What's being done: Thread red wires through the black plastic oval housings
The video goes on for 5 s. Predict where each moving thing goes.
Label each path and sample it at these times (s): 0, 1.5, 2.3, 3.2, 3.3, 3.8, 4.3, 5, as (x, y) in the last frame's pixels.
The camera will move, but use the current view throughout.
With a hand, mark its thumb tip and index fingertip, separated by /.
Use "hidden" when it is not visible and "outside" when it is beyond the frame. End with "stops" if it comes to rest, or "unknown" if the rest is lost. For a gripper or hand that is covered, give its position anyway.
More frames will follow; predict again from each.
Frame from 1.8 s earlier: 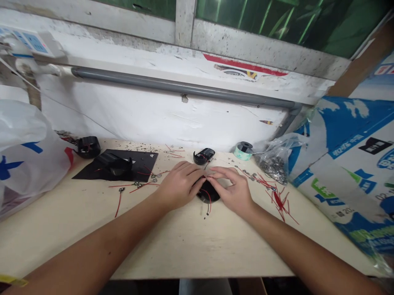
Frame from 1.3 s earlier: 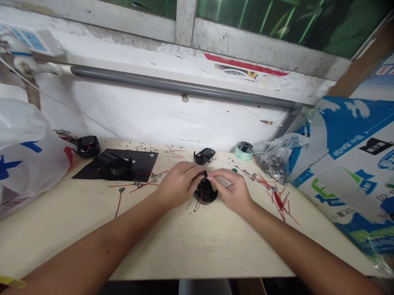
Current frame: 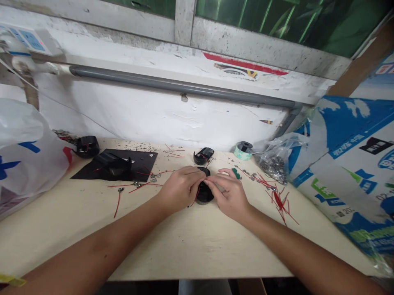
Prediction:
left hand: (200, 177)/(207, 182) (198, 174)/(201, 177) (198, 179)/(201, 182) (198, 181)/(200, 185) (198, 181)/(200, 186) (193, 177)/(201, 165) (204, 175)/(204, 175) (203, 180)/(201, 178)
right hand: (209, 181)/(203, 184) (210, 172)/(208, 168) (204, 176)/(205, 176) (204, 176)/(207, 177) (204, 176)/(207, 177) (210, 175)/(213, 182) (205, 176)/(207, 183) (204, 180)/(202, 187)

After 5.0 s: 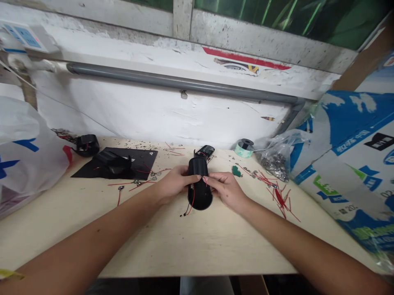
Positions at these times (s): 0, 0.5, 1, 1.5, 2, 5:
left hand: (204, 177)/(201, 176) (205, 177)/(202, 177) (205, 178)/(204, 178) (208, 182)/(204, 181) (208, 182)/(205, 181) (182, 174)/(189, 168)

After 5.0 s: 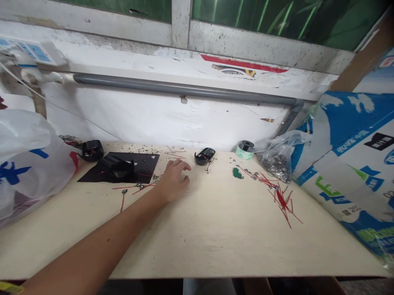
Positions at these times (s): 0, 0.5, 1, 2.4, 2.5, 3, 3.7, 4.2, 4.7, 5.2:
black plastic oval housing: (204, 156) (204, 156) (204, 156) (188, 178) (187, 178) (190, 184) (183, 191) stops
red and black lead wire: (209, 164) (209, 164) (209, 164) (197, 190) (197, 189) (201, 190) (190, 199) stops
left hand: (184, 177)/(190, 171) (184, 178)/(190, 171) (184, 174)/(189, 166) (190, 167)/(192, 164) (191, 167)/(192, 164) (191, 170)/(191, 163) (193, 170)/(194, 176) stops

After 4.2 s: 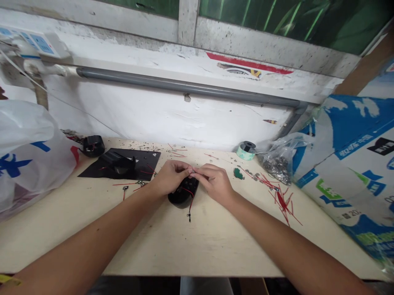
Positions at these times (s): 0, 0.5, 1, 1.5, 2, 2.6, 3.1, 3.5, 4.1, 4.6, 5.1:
black plastic oval housing: (184, 190) (183, 191) (184, 191) (183, 190) (184, 191) (183, 192) (192, 181) (193, 184) (192, 185) (197, 183) (200, 184)
red and black lead wire: (191, 198) (191, 198) (192, 197) (191, 197) (193, 197) (193, 201) (199, 191) (203, 193) (201, 193) (206, 189) (211, 190)
left hand: (193, 169)/(195, 175) (194, 170)/(194, 176) (194, 169)/(195, 174) (194, 170)/(196, 175) (194, 170)/(196, 175) (196, 173)/(195, 177) (196, 168)/(196, 171) (199, 169)/(199, 168) (196, 165)/(198, 172) (197, 173)/(198, 173) (198, 178)/(198, 181)
right hand: (193, 174)/(190, 173) (193, 175)/(190, 176) (193, 174)/(190, 174) (192, 175)/(189, 174) (193, 175)/(190, 176) (196, 178)/(197, 173) (201, 166)/(200, 162) (199, 164)/(201, 160) (198, 165)/(201, 160) (203, 164)/(203, 162) (202, 164)/(201, 163)

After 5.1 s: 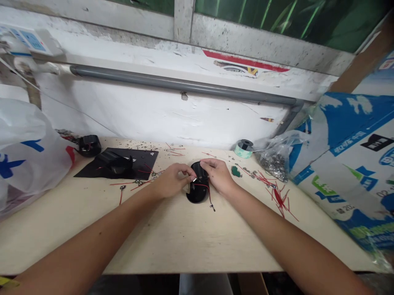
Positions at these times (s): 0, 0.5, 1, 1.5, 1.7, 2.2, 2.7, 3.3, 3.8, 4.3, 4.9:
black plastic oval housing: (198, 183) (198, 185) (200, 185) (199, 185) (199, 186) (198, 186) (197, 187) (203, 177) (197, 174) stops
red and black lead wire: (209, 188) (209, 189) (210, 187) (210, 189) (210, 189) (209, 189) (208, 191) (216, 185) (208, 178) stops
left hand: (195, 176)/(196, 179) (196, 177)/(196, 180) (195, 177)/(198, 182) (194, 180)/(198, 183) (194, 180)/(196, 184) (192, 180)/(195, 184) (192, 180)/(195, 187) (195, 168)/(198, 167) (192, 168)/(192, 168) (193, 174)/(196, 172) (195, 174)/(197, 170)
right hand: (200, 162)/(198, 162) (199, 163)/(197, 163) (198, 165)/(196, 165) (199, 164)/(197, 165) (199, 164)/(197, 165) (200, 163)/(197, 165) (200, 163)/(196, 165) (204, 156)/(202, 156) (196, 165)/(194, 170) (194, 171)/(194, 174) (195, 172)/(194, 173)

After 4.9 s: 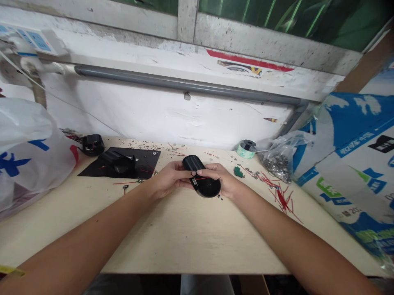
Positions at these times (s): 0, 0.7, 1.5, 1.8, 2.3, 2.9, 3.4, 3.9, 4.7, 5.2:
black plastic oval housing: (201, 176) (200, 176) (198, 183) (197, 184) (197, 185) (208, 159) (208, 160) (205, 161) (198, 167) (199, 167)
red and black lead wire: (209, 179) (214, 180) (209, 192) (209, 193) (209, 193) (203, 168) (191, 157) (181, 153) hidden hidden
left hand: (198, 174)/(199, 170) (195, 173)/(198, 170) (197, 179)/(203, 172) (197, 180)/(201, 173) (197, 181)/(202, 175) (195, 169)/(186, 173) (189, 162)/(186, 172) (175, 160)/(176, 149) (191, 166)/(196, 166) (191, 171)/(196, 172)
right hand: (198, 172)/(197, 173) (197, 172)/(196, 173) (195, 180)/(194, 177) (196, 181)/(194, 178) (196, 181)/(193, 177) (211, 154)/(216, 161) (210, 155)/(212, 161) (206, 157)/(211, 166) (199, 164)/(202, 172) (198, 164)/(208, 176)

